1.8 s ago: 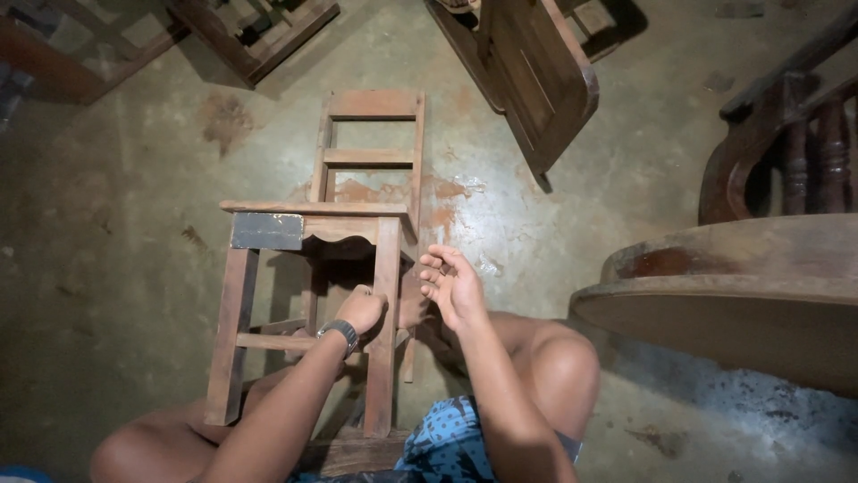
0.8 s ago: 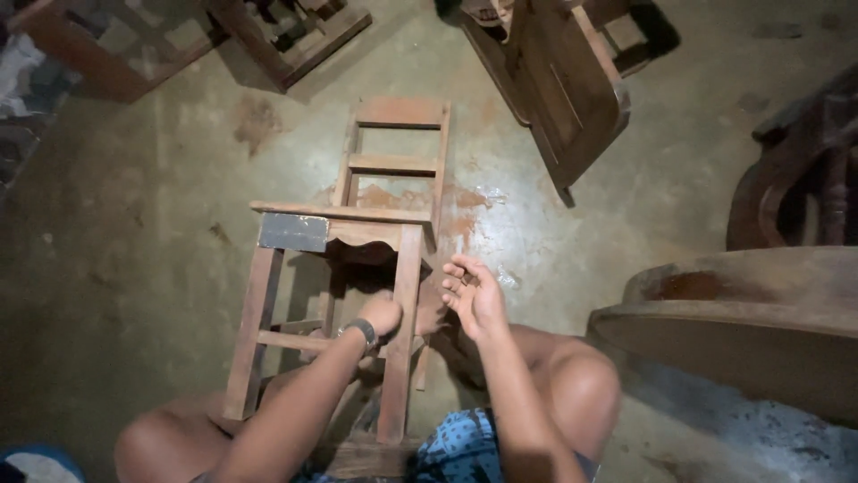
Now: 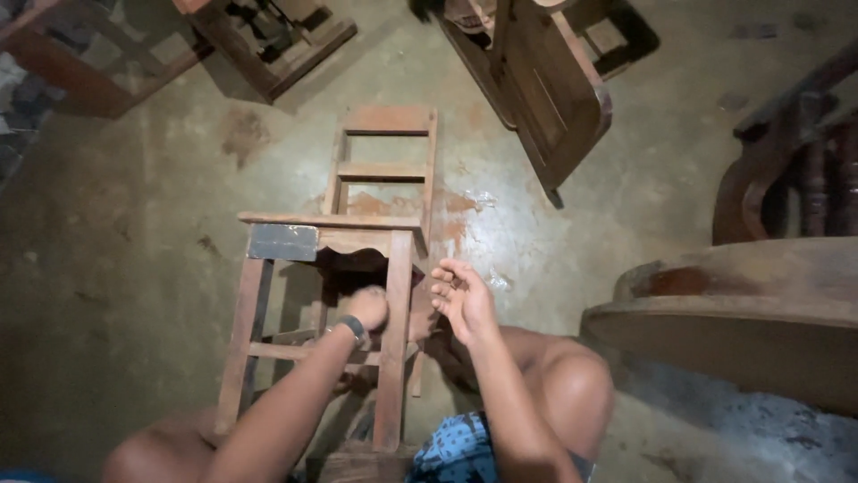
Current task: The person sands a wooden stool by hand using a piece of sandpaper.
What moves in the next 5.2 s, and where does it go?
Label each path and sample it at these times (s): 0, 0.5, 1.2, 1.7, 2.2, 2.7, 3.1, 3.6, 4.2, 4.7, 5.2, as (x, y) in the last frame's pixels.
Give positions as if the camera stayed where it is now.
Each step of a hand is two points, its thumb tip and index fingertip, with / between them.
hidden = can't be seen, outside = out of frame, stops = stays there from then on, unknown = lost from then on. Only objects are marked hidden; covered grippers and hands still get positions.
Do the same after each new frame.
folded piece of sandpaper: hidden hidden hidden hidden (379, 321) (385, 323) (388, 297) (389, 313) (385, 306) (389, 322) (406, 329)
left hand: (383, 296)/(386, 299) (392, 306)/(392, 315) (386, 290)/(384, 299) (355, 282)/(359, 322) (383, 309)/(380, 316) (396, 255)/(404, 288) (405, 241)/(397, 266) (411, 281)/(406, 291) (396, 283)/(392, 292) (419, 297)/(384, 285) (444, 337)/(417, 322)

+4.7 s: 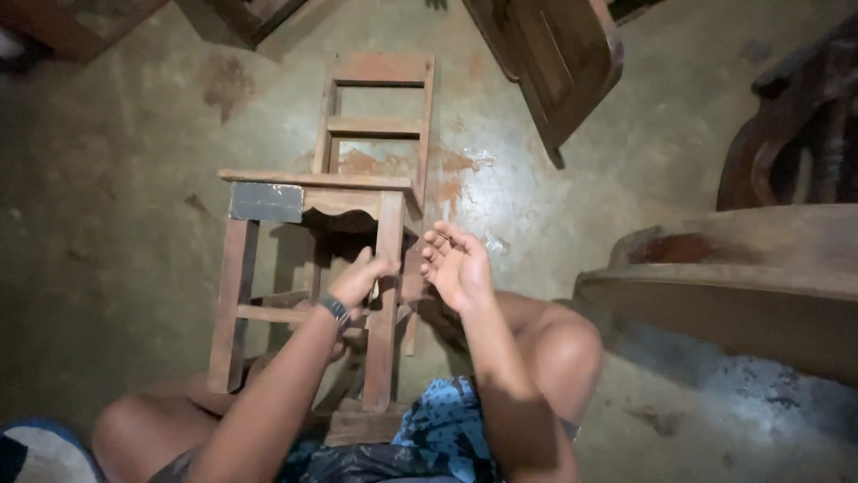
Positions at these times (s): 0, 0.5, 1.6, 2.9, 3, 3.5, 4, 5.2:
small wooden chair (stool with backrest): (335, 212) (335, 212) (335, 212) (335, 212) (335, 212) (335, 212) (335, 212) (339, 229)
folded piece of sandpaper: (375, 288) (393, 296) (362, 282) (348, 283) (349, 283) (351, 282) (350, 282) (369, 286)
left hand: (405, 264)/(371, 250) (431, 305)/(406, 288) (375, 287)/(366, 298) (366, 288)/(361, 298) (368, 287)/(362, 296) (367, 288)/(362, 294) (367, 289)/(363, 294) (388, 288)/(367, 271)
right hand: (456, 233)/(438, 228) (456, 233)/(438, 227) (460, 231)/(442, 225) (457, 232)/(440, 225) (458, 232)/(440, 225) (458, 232)/(441, 226) (459, 232)/(442, 224) (386, 200)/(391, 220)

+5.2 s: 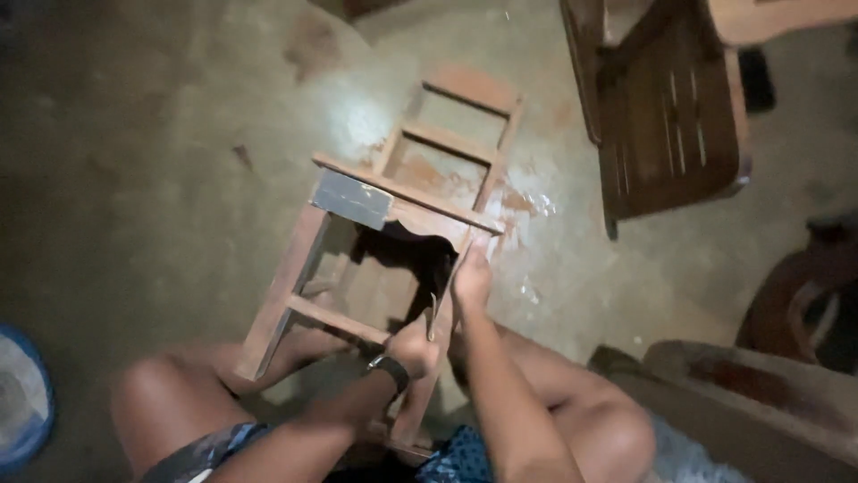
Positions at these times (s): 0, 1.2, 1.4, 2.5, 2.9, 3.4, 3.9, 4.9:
folded piece of sandpaper: (432, 317) (442, 329) (444, 319) (432, 343) (435, 330) (435, 329) (431, 323) (435, 316)
left hand: (455, 327)/(430, 298) (449, 335)/(435, 297) (448, 324)/(435, 287) (441, 362)/(438, 313) (445, 348)/(438, 310) (446, 349)/(436, 317) (437, 335)/(430, 303) (439, 326)/(423, 284)

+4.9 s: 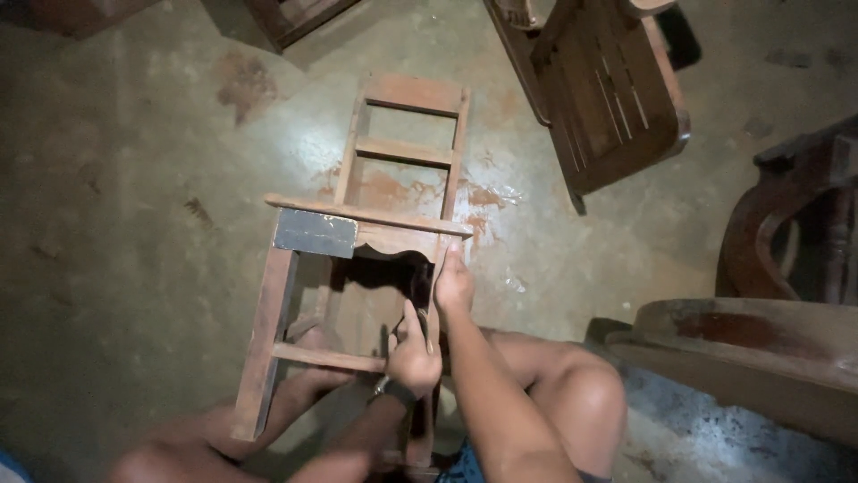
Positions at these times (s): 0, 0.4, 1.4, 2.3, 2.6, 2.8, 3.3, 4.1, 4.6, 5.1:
left hand: (430, 338)/(406, 300) (429, 345)/(407, 311) (429, 325)/(422, 299) (428, 354)/(418, 316) (433, 344)/(422, 325) (429, 342)/(415, 341) (419, 354)/(407, 358) (426, 358)/(409, 314) (426, 350)/(408, 310) (433, 358)/(409, 308)

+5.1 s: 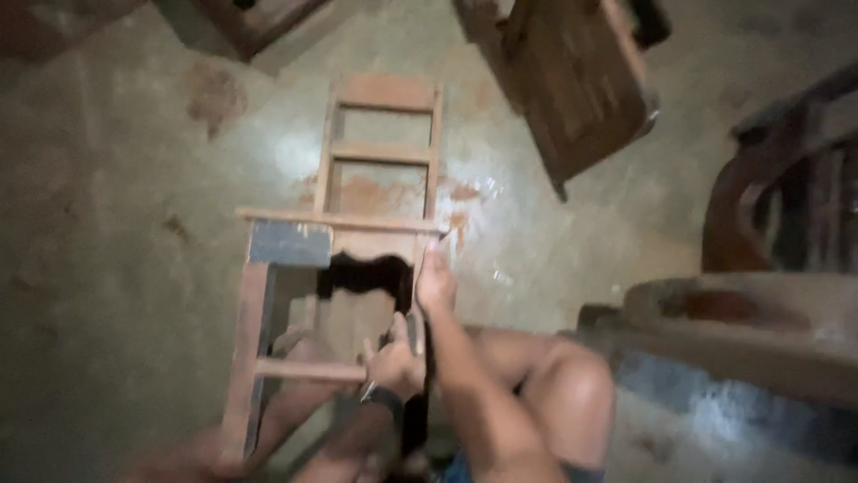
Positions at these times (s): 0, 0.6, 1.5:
small wooden chair (stool with backrest): (343, 255) (345, 251) (306, 237)
left hand: (421, 361)/(394, 312) (420, 347)/(399, 310) (371, 345)/(359, 312)
right hand: (433, 247)/(431, 254) (434, 244)/(432, 255) (386, 227)/(384, 247)

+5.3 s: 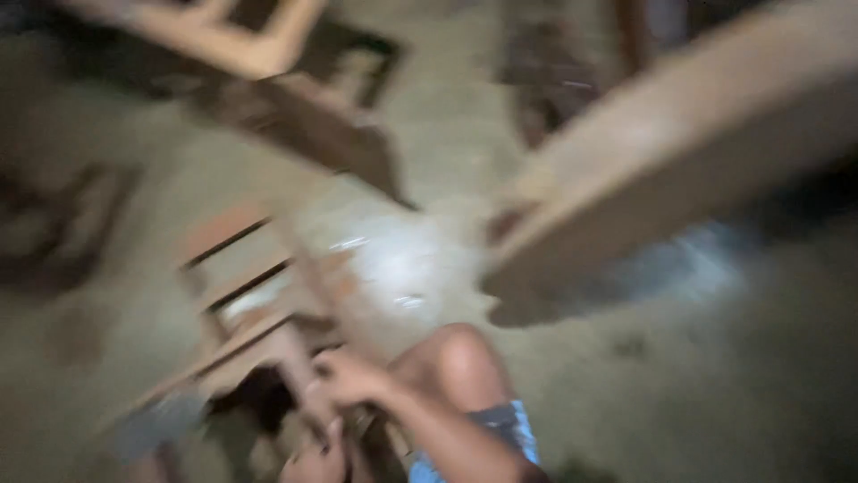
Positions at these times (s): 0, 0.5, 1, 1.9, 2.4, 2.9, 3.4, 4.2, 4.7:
small wooden chair (stool with backrest): (248, 369) (225, 396) stops
folded piece of sandpaper: hidden (321, 437) (304, 430) (285, 400) (287, 387) (310, 438) (297, 410) (310, 443) (306, 434)
right hand: (308, 398)/(312, 383) (312, 392)/(316, 363) (307, 394)/(313, 365) (302, 401)/(307, 372) (296, 402)/(298, 387) (297, 407)/(300, 378) stops

